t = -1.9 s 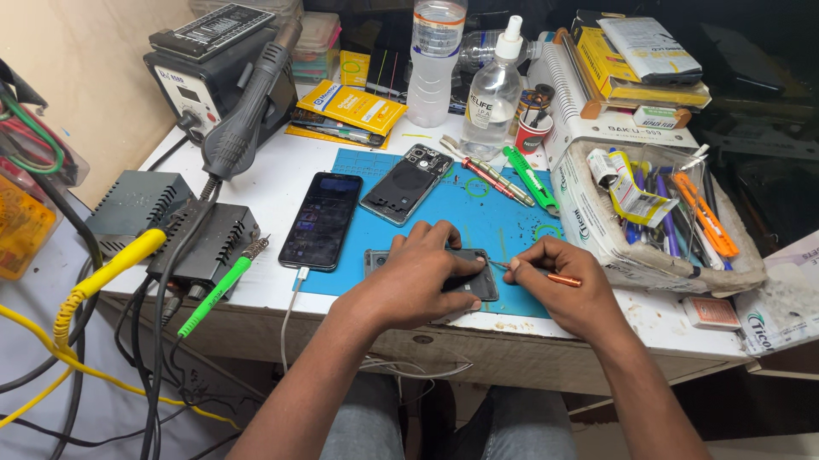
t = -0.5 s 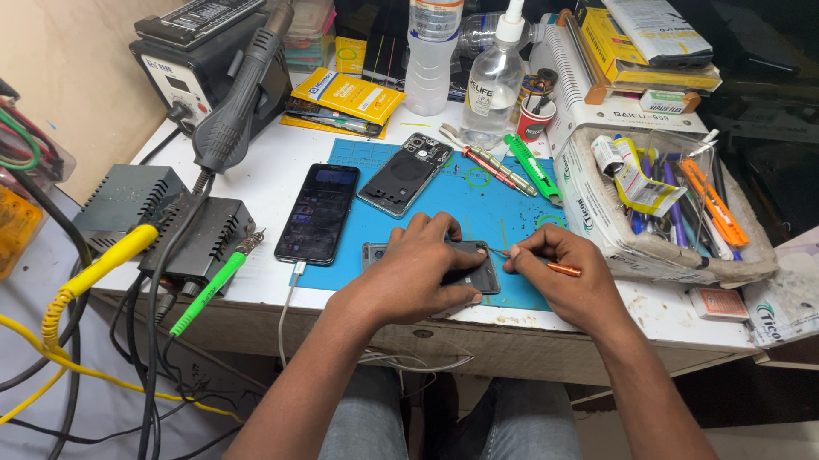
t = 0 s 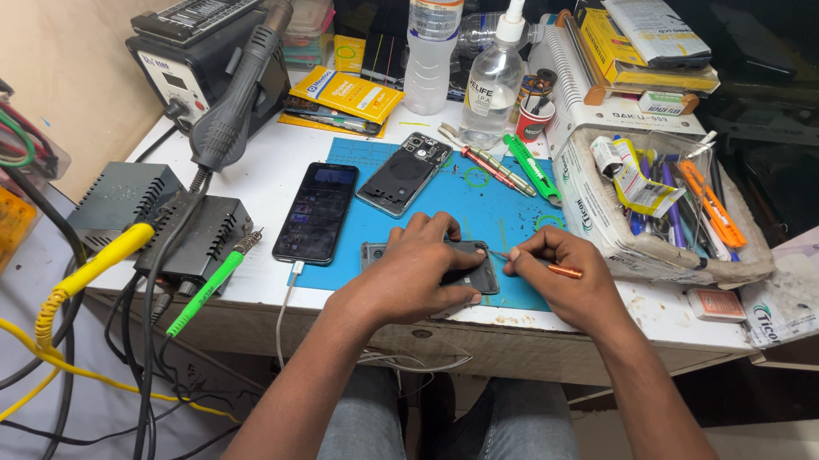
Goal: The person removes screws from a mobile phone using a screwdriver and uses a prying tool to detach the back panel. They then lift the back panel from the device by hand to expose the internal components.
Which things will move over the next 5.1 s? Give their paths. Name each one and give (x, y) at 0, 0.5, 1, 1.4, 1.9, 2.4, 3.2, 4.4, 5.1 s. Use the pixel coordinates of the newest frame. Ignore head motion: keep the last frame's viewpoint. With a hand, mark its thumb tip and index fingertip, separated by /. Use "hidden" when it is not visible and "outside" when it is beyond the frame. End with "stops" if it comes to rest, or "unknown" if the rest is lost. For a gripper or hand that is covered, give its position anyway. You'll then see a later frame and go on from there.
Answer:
copper and black precision knife: (537, 263) (537, 264) (534, 259) (537, 264) (544, 258) (509, 263) (534, 231) (526, 258) (534, 246)
right hand: (517, 257)/(517, 263) (516, 255)/(515, 260) (515, 254)/(515, 258) (515, 255)/(516, 259) (515, 248)/(515, 248) (486, 249)/(494, 239) (509, 234)/(508, 212) (505, 255)/(501, 255) (504, 242)/(500, 234)

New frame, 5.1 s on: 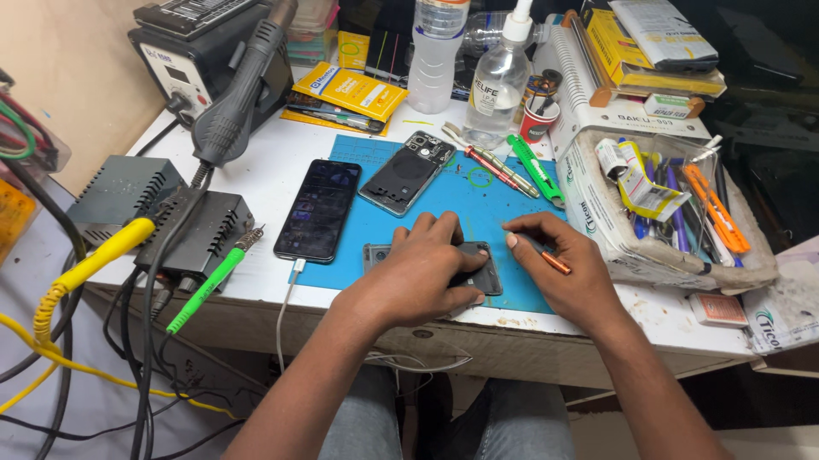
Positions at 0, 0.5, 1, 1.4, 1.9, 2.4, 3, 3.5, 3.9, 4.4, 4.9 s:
copper and black precision knife: (540, 250) (529, 239) (608, 292) (728, 353) (656, 388) (513, 257) (514, 206) (581, 255) stops
dark phone back panel: (431, 268) (434, 269) (443, 262) (443, 262) (443, 262) (444, 265) (454, 200) (425, 186) stops
opened phone body with teal frame: (407, 172) (407, 172) (407, 172) (407, 172) (421, 171) (412, 155) (393, 242) (443, 268) (449, 257) (468, 282) (431, 265)
left hand: (478, 306)/(483, 267) (480, 310)/(485, 265) (537, 294)/(540, 282) (497, 294)/(505, 289) (438, 199)/(391, 154) (423, 181)/(387, 118) (346, 203)/(430, 200) (391, 209)/(511, 213) (387, 205)/(504, 215) (397, 225)/(541, 231) (484, 276)/(448, 226)
right hand: (510, 246)/(506, 237) (502, 231)/(504, 215) (601, 278)/(563, 286) (711, 336)/(674, 330) (634, 372)/(610, 356) (472, 288)/(492, 244) (466, 220)/(508, 191) (534, 242)/(563, 239) (540, 242)/(569, 240) (544, 249)/(566, 248) (589, 237)/(552, 224)

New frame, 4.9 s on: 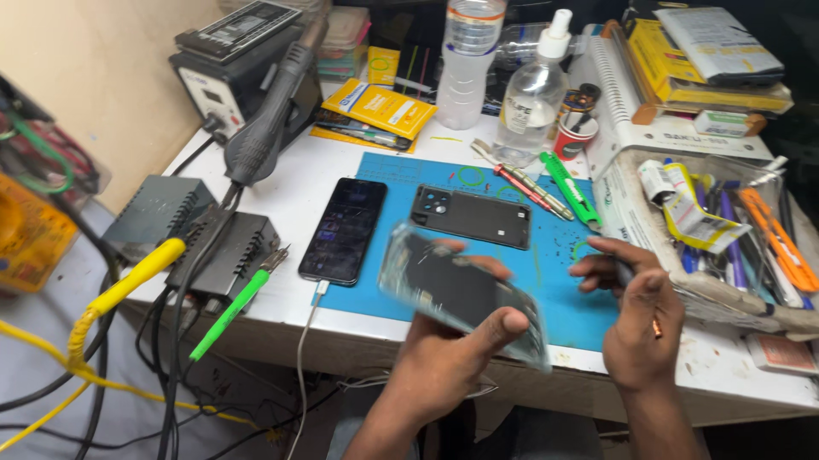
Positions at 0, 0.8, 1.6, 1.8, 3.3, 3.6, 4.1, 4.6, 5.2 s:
copper and black precision knife: (632, 284) (575, 364) (565, 362) (565, 362) (548, 342) (543, 329) (557, 348) (521, 294) (549, 291)
opened phone body with teal frame: (463, 294) (437, 315) stops
left hand: (522, 311)/(482, 251) (485, 325)/(425, 270) (480, 323)/(423, 273) (480, 324)/(424, 273) (481, 324)/(425, 273) (481, 326)/(427, 275) (480, 324)/(424, 273) (480, 324)/(425, 275) (469, 326)/(437, 266)
right hand: (639, 268)/(596, 250) (542, 347)/(546, 350) (534, 348)/(537, 341) (533, 346)/(537, 344) (521, 321)/(530, 334) (516, 310)/(524, 321) (521, 317)/(527, 330) (501, 284)/(509, 297) (516, 284)/(508, 272)

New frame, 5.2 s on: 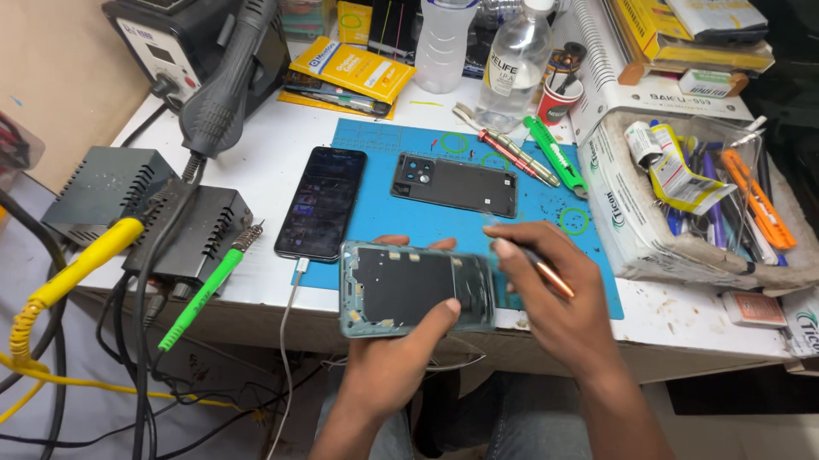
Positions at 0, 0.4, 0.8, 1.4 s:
copper and black precision knife: (535, 261) (592, 358) (570, 344) (535, 337)
opened phone body with teal frame: (417, 290) (444, 322) (445, 284) (444, 286)
left hand: (453, 301)/(417, 239) (463, 304)/(474, 290) (455, 249)/(383, 191) (452, 260)/(400, 220)
right hand: (500, 255)/(492, 243) (548, 351)/(539, 354) (552, 330)/(543, 294) (508, 320)/(502, 316)

